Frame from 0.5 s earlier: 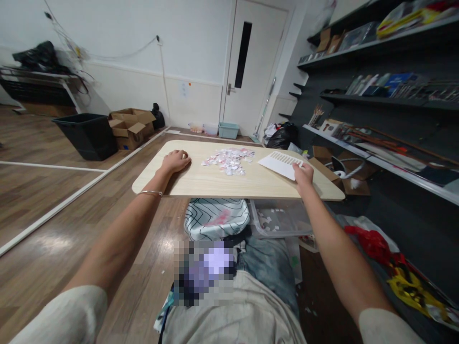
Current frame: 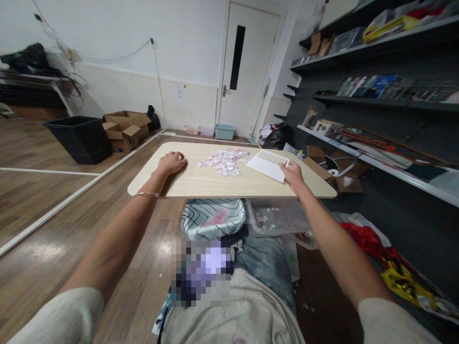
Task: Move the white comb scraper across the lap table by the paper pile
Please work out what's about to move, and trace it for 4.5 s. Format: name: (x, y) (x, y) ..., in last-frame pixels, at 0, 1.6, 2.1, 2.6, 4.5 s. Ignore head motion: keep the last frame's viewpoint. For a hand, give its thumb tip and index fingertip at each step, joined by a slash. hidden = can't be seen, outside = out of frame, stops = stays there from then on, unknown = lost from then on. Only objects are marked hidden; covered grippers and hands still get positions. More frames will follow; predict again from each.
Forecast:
white slotted plastic scraper: (268, 164) (267, 171) (270, 172) (273, 174) (278, 176)
right hand: (275, 163)/(283, 163) (273, 174)/(277, 172) unknown

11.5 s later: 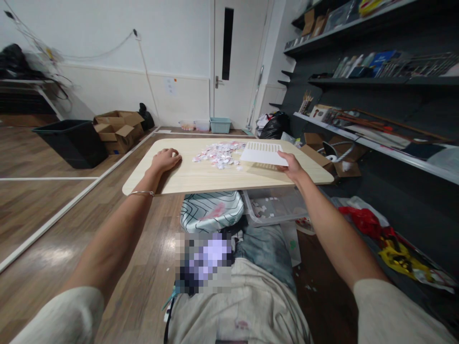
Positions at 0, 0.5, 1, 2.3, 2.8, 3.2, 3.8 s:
right hand: (271, 150)/(278, 157) (269, 148)/(273, 157) (263, 152)/(269, 164) (269, 156)/(275, 160) (267, 154)/(275, 160) (271, 150)/(274, 157) (268, 157)/(275, 162)

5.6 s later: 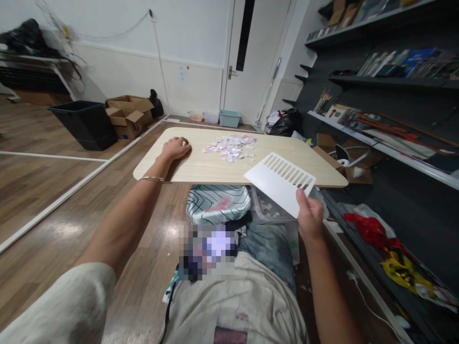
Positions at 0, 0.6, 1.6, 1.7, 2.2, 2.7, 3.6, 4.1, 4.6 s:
white slotted plastic scraper: hidden (268, 178) (279, 163) (267, 164) (310, 177) (309, 174) (286, 171) (285, 166) (284, 163)

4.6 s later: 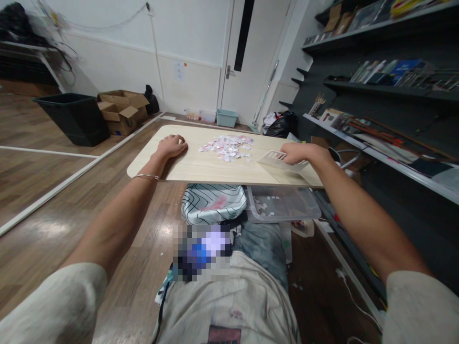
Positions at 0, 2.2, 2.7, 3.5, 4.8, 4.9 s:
white slotted plastic scraper: (280, 163) (277, 172) (277, 167) (277, 165) (271, 172) (271, 172)
right hand: (287, 164)/(283, 164) (290, 175)/(290, 175) (271, 170)/(277, 166) (254, 163)/(272, 160) (262, 154)/(265, 166) (262, 154)/(267, 165)

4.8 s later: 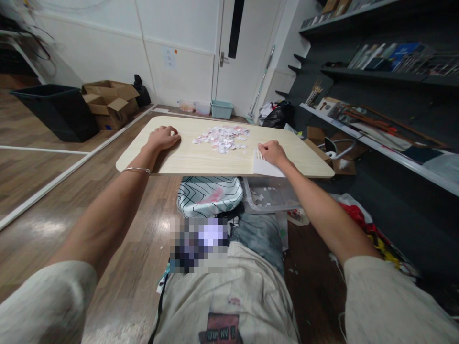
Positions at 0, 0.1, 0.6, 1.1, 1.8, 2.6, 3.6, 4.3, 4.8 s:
white slotted plastic scraper: (267, 162) (266, 163) (266, 163) (266, 162) (266, 162) (278, 148) (283, 153) (297, 126) (294, 141)
right hand: (258, 145)/(261, 157) (258, 145)/(262, 156) (257, 145)/(262, 156) (259, 145)/(262, 155) (260, 145)/(265, 154) (271, 128)/(278, 130) (280, 155)/(285, 152) (297, 121)/(308, 136) (294, 136)/(298, 144)

